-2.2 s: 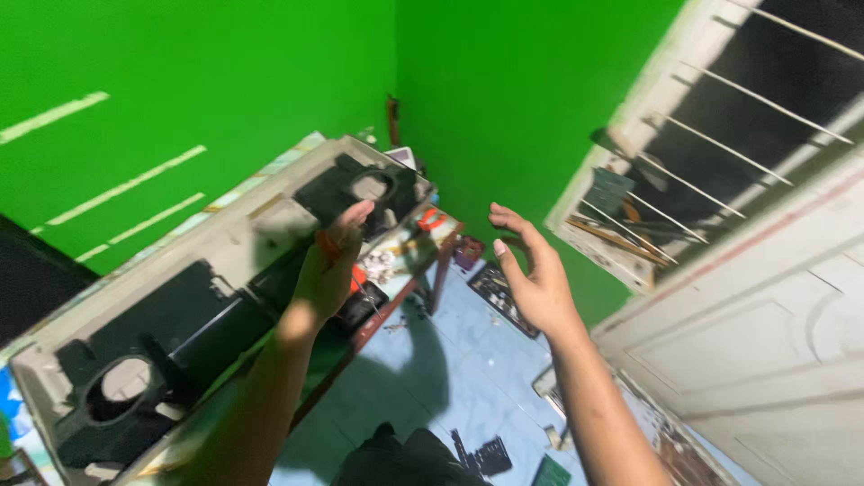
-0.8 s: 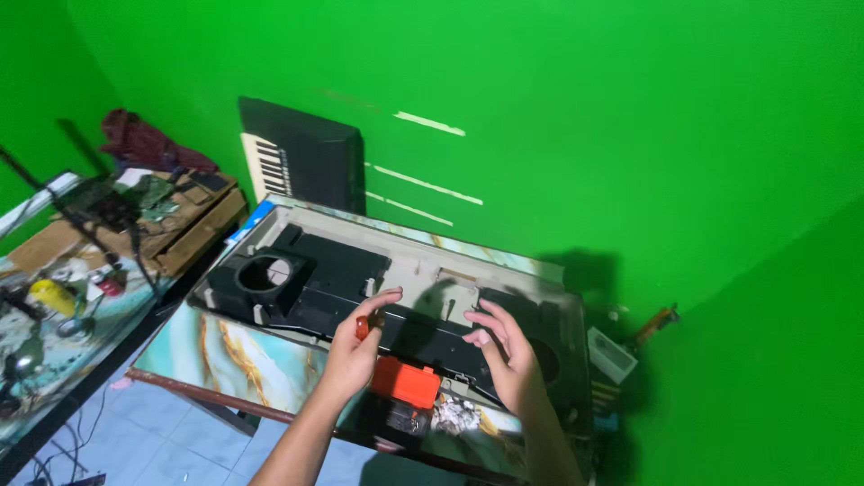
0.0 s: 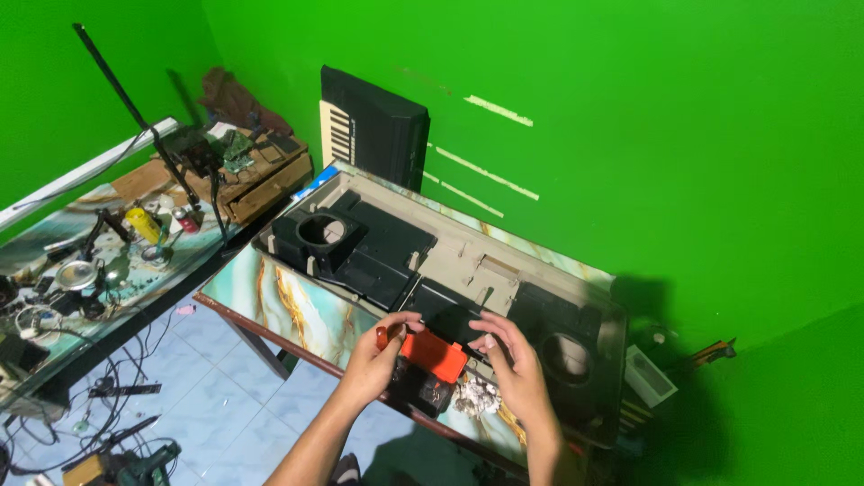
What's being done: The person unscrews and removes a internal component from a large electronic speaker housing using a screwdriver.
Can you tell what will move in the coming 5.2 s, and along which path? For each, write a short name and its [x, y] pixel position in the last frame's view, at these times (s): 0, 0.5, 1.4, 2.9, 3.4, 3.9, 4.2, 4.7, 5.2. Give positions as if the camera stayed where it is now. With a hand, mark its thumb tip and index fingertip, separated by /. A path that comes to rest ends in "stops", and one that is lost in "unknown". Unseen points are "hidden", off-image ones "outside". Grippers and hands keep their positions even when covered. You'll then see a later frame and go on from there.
orange-handled screwdriver: [382, 339] [391, 344] [413, 376] [410, 376] [408, 375] [414, 375] [412, 372] [404, 366] [402, 355]
left hand: [402, 330]/[417, 318] [402, 344]/[418, 325] [417, 381]/[413, 380] [409, 382]/[408, 380] [412, 381]/[408, 378] [410, 385]/[408, 381] [410, 383]/[410, 379] [405, 376]/[410, 379] [404, 361]/[411, 347]
right hand: [487, 339]/[483, 315] [477, 343]/[474, 325] [427, 393]/[423, 389] [420, 403]/[423, 399] [423, 396]/[421, 390] [423, 399]/[424, 393] [422, 403]/[424, 395] [419, 397]/[415, 393] [416, 394]/[418, 392]

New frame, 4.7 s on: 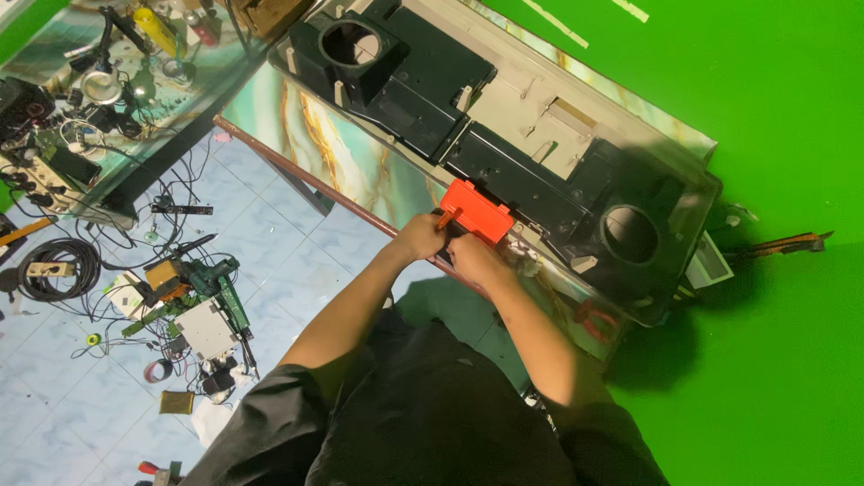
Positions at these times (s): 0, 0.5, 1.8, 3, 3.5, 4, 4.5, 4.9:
orange-handled screwdriver: [441, 223] [440, 211] [437, 178] [440, 201] [428, 232] [434, 238] [435, 233] [429, 229]
left hand: [442, 233]/[446, 236] [442, 218]/[451, 204] [444, 187]/[463, 169] [450, 204]/[447, 196] [432, 244]/[437, 222] [431, 238]/[433, 221] stops
right hand: [454, 255]/[450, 251] [452, 252]/[453, 250] [465, 189]/[463, 174] [486, 212]/[486, 202] [464, 252]/[462, 251] [453, 255]/[457, 256] [450, 253]/[455, 251] [450, 241]/[443, 237]

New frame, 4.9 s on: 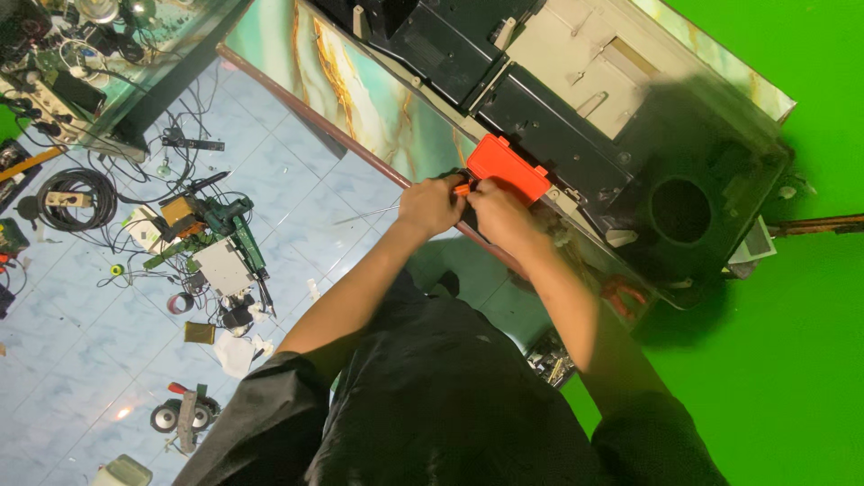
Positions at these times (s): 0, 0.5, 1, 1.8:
orange-handled screwdriver: [456, 192] [475, 212] [461, 213] [161, 190]
left hand: [462, 197]/[462, 179] [474, 173]/[498, 176] [471, 179]/[478, 189] [140, 160]/[155, 170]
right hand: [478, 205]/[470, 201] [504, 180]/[505, 176] [483, 173]/[479, 173] [149, 184]/[156, 174]

